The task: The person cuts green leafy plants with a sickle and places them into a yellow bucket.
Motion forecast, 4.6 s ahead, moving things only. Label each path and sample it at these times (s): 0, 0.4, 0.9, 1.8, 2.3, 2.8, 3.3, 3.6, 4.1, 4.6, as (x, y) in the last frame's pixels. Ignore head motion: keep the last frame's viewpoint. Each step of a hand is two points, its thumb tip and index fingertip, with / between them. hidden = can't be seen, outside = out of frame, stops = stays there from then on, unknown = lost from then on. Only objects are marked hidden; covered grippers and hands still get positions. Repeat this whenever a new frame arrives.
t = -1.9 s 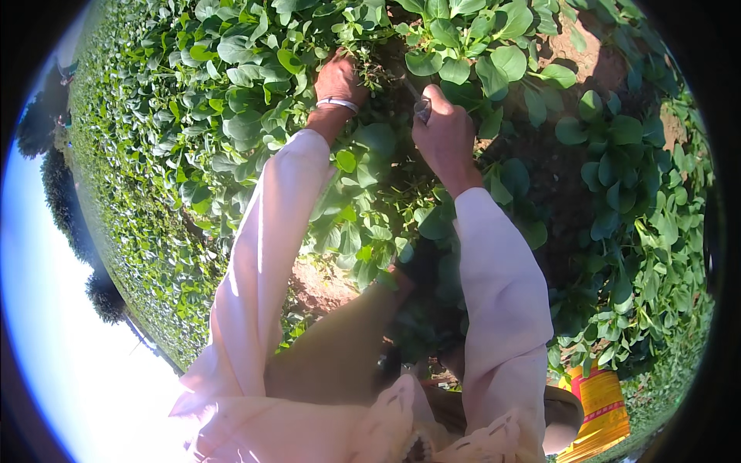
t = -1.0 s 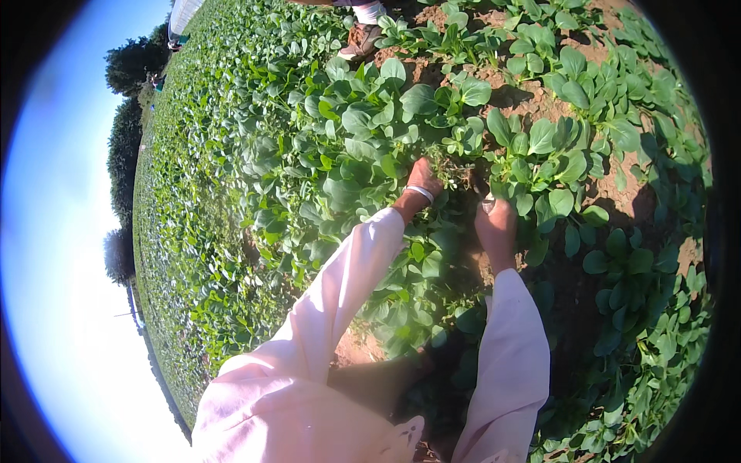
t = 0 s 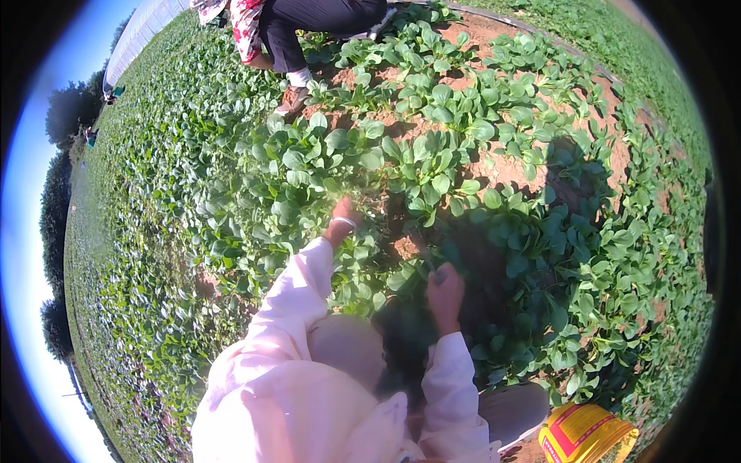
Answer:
small metal sickle: (426, 257) (487, 313) hidden hidden hidden hidden hidden hidden hidden (524, 337)
bunch of green leafy plants: (368, 197) (456, 221) (510, 315) hidden hidden (487, 341) (489, 348) (489, 353) (501, 342) (606, 321)
left hand: (358, 213)/(352, 204) (437, 216)/(436, 205) (531, 307)/(537, 277) (527, 332)/(531, 302) (523, 340)/(525, 311) (540, 325)/(540, 283) (530, 359)/(537, 317) (530, 375)/(537, 338) (534, 335)/(533, 310) (603, 332)/(609, 304)
right hand: (434, 270)/(440, 274) (472, 302)/(479, 318) (523, 322)/(524, 324) (519, 334)/(532, 306) (539, 310)/(533, 295) (546, 309)/(545, 291) (544, 331)/(556, 309) (542, 339)/(565, 315) (529, 350)/(545, 327) (532, 329)/(520, 337)

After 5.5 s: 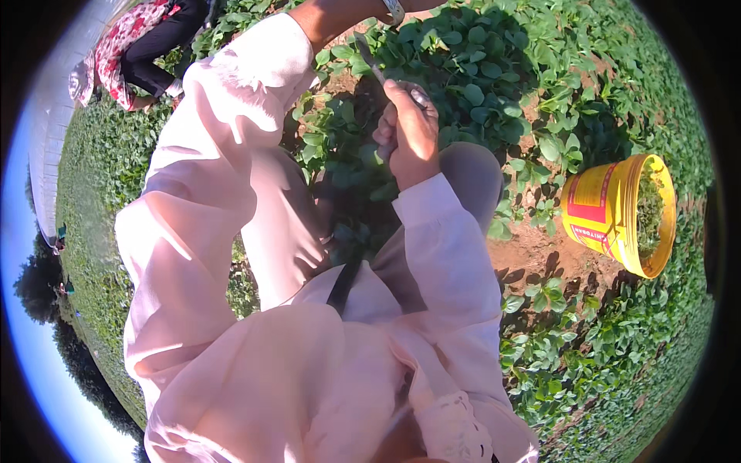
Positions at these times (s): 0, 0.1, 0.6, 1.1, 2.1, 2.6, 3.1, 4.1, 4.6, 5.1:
small metal sickle: (380, 75) (376, 68) (381, 97) (362, 146) (357, 135) (367, 160) (368, 157) (352, 147) (358, 124) (348, 118)
bunch of green leafy plants: hidden hidden hidden hidden hidden hidden hidden (280, 102) (322, 152) (306, 139)
left hand: outside outside (289, 141)/(292, 139) (333, 129)/(334, 123) (321, 138)/(331, 129) (344, 138)/(344, 139) (341, 133)/(345, 124) (286, 97)/(287, 98) (326, 159)/(324, 146) (309, 145)/(307, 132)
right hand: (389, 85)/(395, 95) (395, 81)/(400, 85) (397, 119)/(404, 113) (371, 154)/(375, 148) (367, 143)/(370, 136) (370, 170)/(372, 159) (374, 167)/(376, 158) (363, 154)/(366, 150) (365, 129)/(366, 129) (355, 123)/(356, 122)

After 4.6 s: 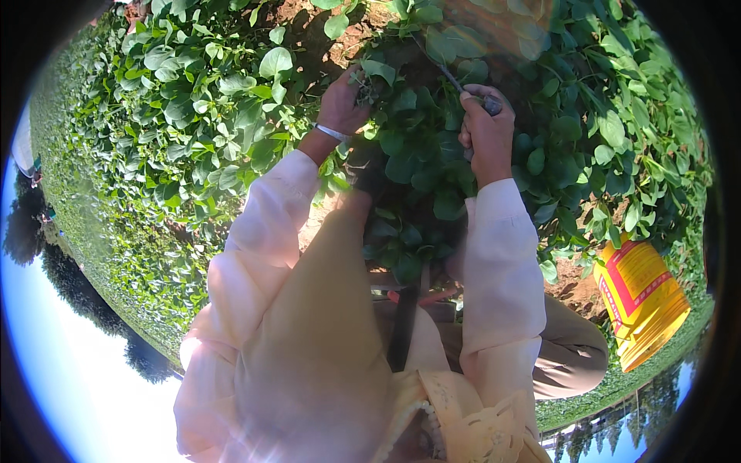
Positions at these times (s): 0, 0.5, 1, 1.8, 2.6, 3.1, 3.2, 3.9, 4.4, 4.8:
small metal sickle: (454, 81) (437, 62) (433, 70) (438, 89) (425, 108) (401, 109) (397, 104) (395, 113) (388, 120) (390, 124)
bunch of green leafy plants: (366, 88) (340, 58) (353, 39) (374, 37) (329, 66) (347, 77) (344, 76) (334, 67) (358, 101) (347, 101)
left hand: (370, 102)/(371, 79) (344, 68)/(344, 48) (365, 53)/(355, 36) (380, 44)/(370, 23) (329, 71)/(318, 64) (349, 87)/(344, 76) (347, 85)/(340, 78) (336, 73)/(319, 65) (347, 121)/(341, 103) (340, 111)/(341, 100)
right hand: (465, 98)/(465, 96) (449, 77)/(450, 75) (449, 89)/(451, 86) (443, 107)/(451, 93) (442, 132)/(449, 121) (407, 121)/(412, 109) (408, 123)/(413, 111) (409, 128)/(412, 118) (405, 134)/(409, 122) (407, 137)/(408, 127)

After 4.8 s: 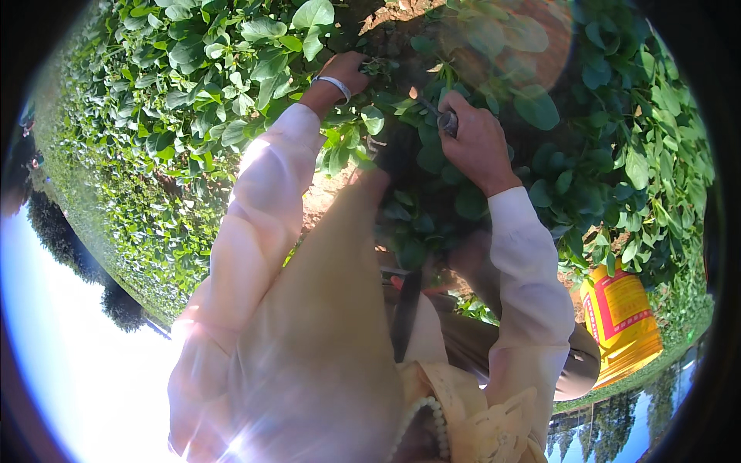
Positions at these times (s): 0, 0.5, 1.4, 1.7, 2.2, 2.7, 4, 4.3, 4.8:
small metal sickle: (431, 108) (420, 117) (399, 128) (386, 136) (394, 141) (500, 143) (449, 181) (437, 192) (404, 136)
bunch of green leafy plants: (377, 69) (318, 48) (316, 60) (300, 58) (377, 78) (346, 43) (277, 123) (284, 118) (365, 144)
left hand: (369, 78)/(371, 67) (315, 45)/(310, 46) (313, 71)/(302, 63) (307, 65)/(294, 62) (365, 84)/(362, 74) (345, 64)/(344, 51) (220, 130)/(228, 130) (256, 117)/(262, 116) (352, 148)/(365, 132)
right hand: (446, 125)/(449, 115) (436, 134)/(442, 124) (410, 143)/(414, 130) (394, 155)/(401, 140) (406, 157)/(412, 145) (500, 152)/(507, 147) (449, 186)/(458, 176) (443, 203)/(444, 189) (421, 161)/(429, 154)

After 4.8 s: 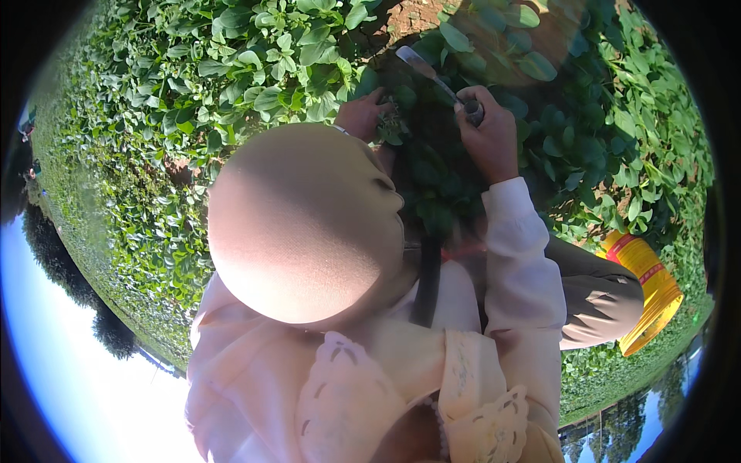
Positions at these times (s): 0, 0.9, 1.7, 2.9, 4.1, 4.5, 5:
small metal sickle: (443, 87) (404, 108) (395, 79) (384, 39) (376, 12) outside outside
bunch of green leafy plants: (391, 119) (349, 97) (349, 76) (344, 17) outside outside (320, 5)
left hand: (379, 123)/(391, 109) (338, 98)/(345, 82) (348, 88)/(336, 77) (342, 26)/(326, 22) outside outside (314, 8)/outside
right hand: (459, 107)/(464, 101) (413, 125)/(416, 113) (411, 97)/(414, 90) (387, 59)/(394, 47) (374, 20)/(378, 4) (377, 4)/outside (378, 20)/(378, 5)

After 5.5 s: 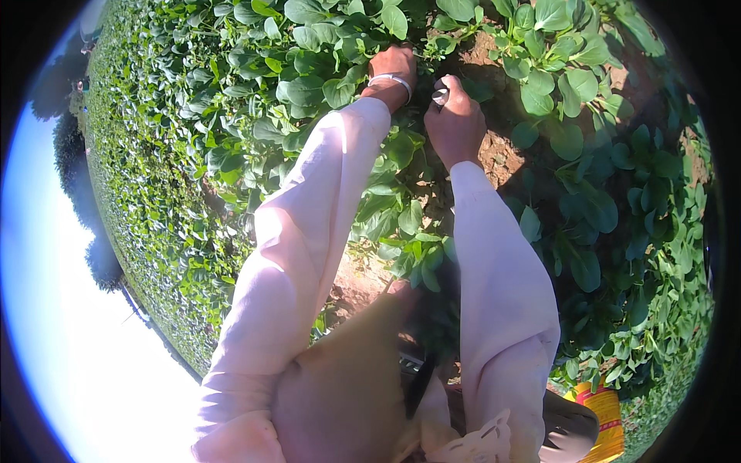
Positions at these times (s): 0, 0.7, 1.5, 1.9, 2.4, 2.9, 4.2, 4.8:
small metal sickle: (440, 93) (461, 168) (442, 146) (457, 162) (453, 148) (458, 146) (402, 141) (463, 190)
bunch of green leafy plants: (424, 56) (382, 97) (386, 73) (377, 78) (366, 90) (357, 92) (364, 81) (329, 98)
left hand: (407, 64)/(400, 63) (381, 106)/(381, 82) (385, 89)/(367, 79) (373, 88)/(361, 84) (365, 102)/(368, 99) (347, 93)/(355, 90) (363, 93)/(355, 95) (332, 97)/(340, 97)
right hand: (435, 104)/(441, 88) (460, 187)/(467, 164) (443, 156)/(449, 137) (452, 169)/(456, 152) (450, 156)/(455, 142) (440, 153)/(447, 144) (397, 150)/(410, 131) (466, 222)/(475, 202)

